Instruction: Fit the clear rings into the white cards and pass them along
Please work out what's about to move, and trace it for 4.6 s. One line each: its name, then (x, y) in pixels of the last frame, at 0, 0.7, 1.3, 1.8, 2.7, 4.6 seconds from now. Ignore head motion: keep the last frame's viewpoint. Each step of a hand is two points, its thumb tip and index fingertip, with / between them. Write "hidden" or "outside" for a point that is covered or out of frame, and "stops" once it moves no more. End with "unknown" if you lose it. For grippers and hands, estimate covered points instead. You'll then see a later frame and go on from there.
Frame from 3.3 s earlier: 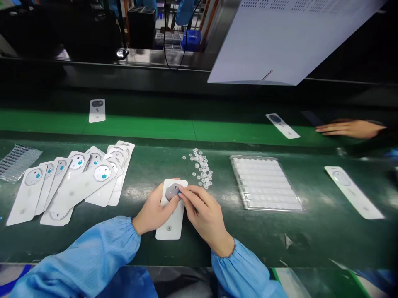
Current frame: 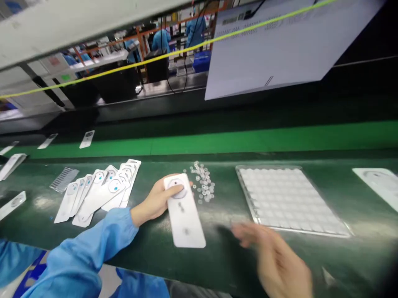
white card with round camera plate: (184, 211) (154, 226) (155, 225) (158, 228) (163, 225) hidden
left hand: (186, 187)/(184, 178) (168, 214)/(164, 201) (171, 216)/(168, 199) (172, 221)/(170, 191) (171, 208)/(166, 190) (134, 187)/(135, 172)
right hand: (248, 231)/(235, 221) (173, 215)/(166, 210) (174, 215)/(168, 208) (175, 215)/(170, 213) unknown

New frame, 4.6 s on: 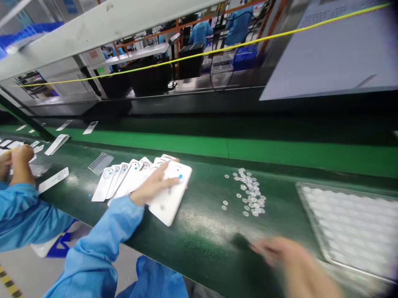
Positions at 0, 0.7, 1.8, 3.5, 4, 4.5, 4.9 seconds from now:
white card with round camera plate: (170, 193) (203, 233) (208, 243) hidden hidden outside outside
white card with round camera plate: (144, 178) (144, 178) (144, 178) hidden (152, 179) (198, 199) (202, 217)
left hand: (179, 181)/(175, 166) (207, 209)/(204, 198) (208, 218)/(209, 202) unknown

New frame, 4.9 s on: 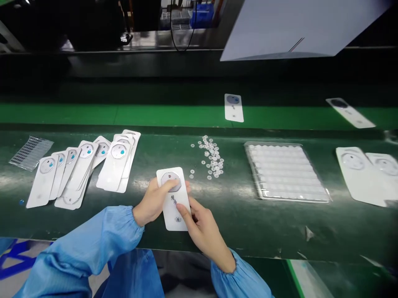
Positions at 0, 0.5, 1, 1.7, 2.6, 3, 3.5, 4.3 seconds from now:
white card with round camera plate: (174, 199) (174, 204) (182, 206) (182, 207) (182, 211) stops
left hand: (181, 180)/(183, 182) (182, 184)/(181, 180) (182, 187)/(189, 180) (182, 187)/(188, 179) (185, 187)/(192, 183) (184, 187)/(191, 183) (183, 186)/(190, 182) (184, 187)/(191, 180)
right hand: (177, 205)/(171, 201) (178, 208)/(174, 200) (183, 188)/(179, 189) (185, 189)/(183, 187) (193, 190)/(187, 190) (196, 192)/(188, 192) (199, 196)/(190, 197) (189, 197)/(187, 187)

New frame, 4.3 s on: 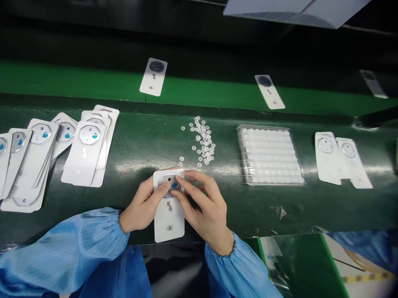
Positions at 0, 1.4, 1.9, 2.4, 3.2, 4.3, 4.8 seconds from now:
white card with round camera plate: (169, 205) hidden (336, 160) stops
white card with round camera plate: (153, 77) (153, 77) (114, 54) (178, 184) (158, 195) (155, 183) (157, 183)

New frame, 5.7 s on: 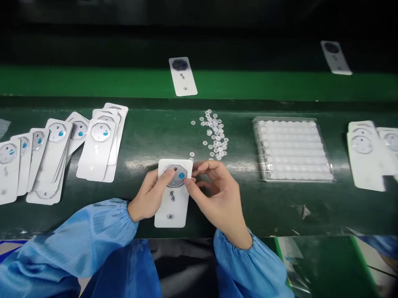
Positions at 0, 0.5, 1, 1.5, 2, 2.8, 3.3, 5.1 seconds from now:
white card with round camera plate: (173, 193) (174, 193) (174, 195) (174, 198) (174, 198) (172, 197) (172, 195) (165, 184)
left hand: (177, 169)/(185, 181) (177, 171)/(180, 190) (179, 175)/(183, 192) (180, 175)/(181, 194) (180, 176)/(183, 192) (177, 169)/(184, 181) (177, 162)/(184, 169) (159, 163)/(167, 146)
right hand: (186, 180)/(194, 176) (188, 186)/(176, 175) (191, 192)/(178, 183) (193, 185)/(186, 178) (190, 184)/(184, 180) (198, 186)/(194, 187) (327, 251)/(324, 262) unknown

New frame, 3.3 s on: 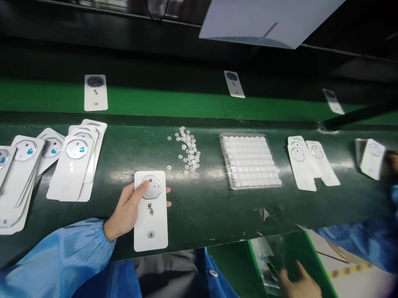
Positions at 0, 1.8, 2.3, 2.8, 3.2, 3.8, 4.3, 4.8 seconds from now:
white card with round camera plate: (150, 210) (145, 199) (146, 199) (158, 207) (156, 200) stops
left hand: (154, 177)/(163, 182) (138, 179)/(147, 161) (141, 177)/(148, 162) (175, 201)/(175, 176) (170, 192)/(172, 182) (175, 195)/(171, 185) (173, 193)/(145, 149) (172, 194)/(139, 148)

